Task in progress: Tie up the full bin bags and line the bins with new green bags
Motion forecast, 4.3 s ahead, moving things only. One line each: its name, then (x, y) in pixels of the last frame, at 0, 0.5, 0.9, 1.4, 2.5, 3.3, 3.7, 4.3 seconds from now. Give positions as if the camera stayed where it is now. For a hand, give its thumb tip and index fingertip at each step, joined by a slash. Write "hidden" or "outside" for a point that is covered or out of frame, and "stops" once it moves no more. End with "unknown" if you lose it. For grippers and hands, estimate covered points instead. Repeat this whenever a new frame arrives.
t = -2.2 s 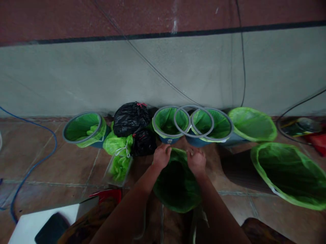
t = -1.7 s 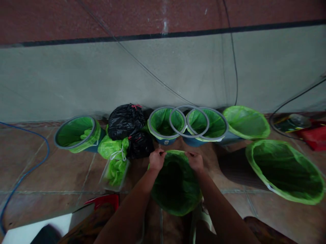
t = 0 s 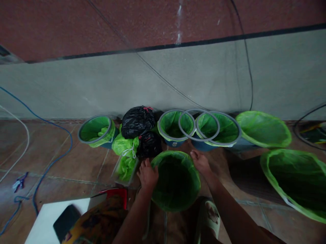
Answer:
left hand: (154, 167)/(148, 159) (171, 151)/(172, 152) (168, 154)/(171, 152) (163, 158)/(168, 153) (170, 152)/(172, 151) (155, 175)/(149, 169) (171, 149)/(172, 149) (170, 149)/(172, 148)
right hand: (191, 153)/(190, 151) (189, 154)/(187, 156) (188, 162)/(186, 162) (190, 170)/(185, 169) (196, 172)/(195, 167) (194, 153)/(192, 158) (188, 151)/(187, 155) (180, 150)/(178, 149)

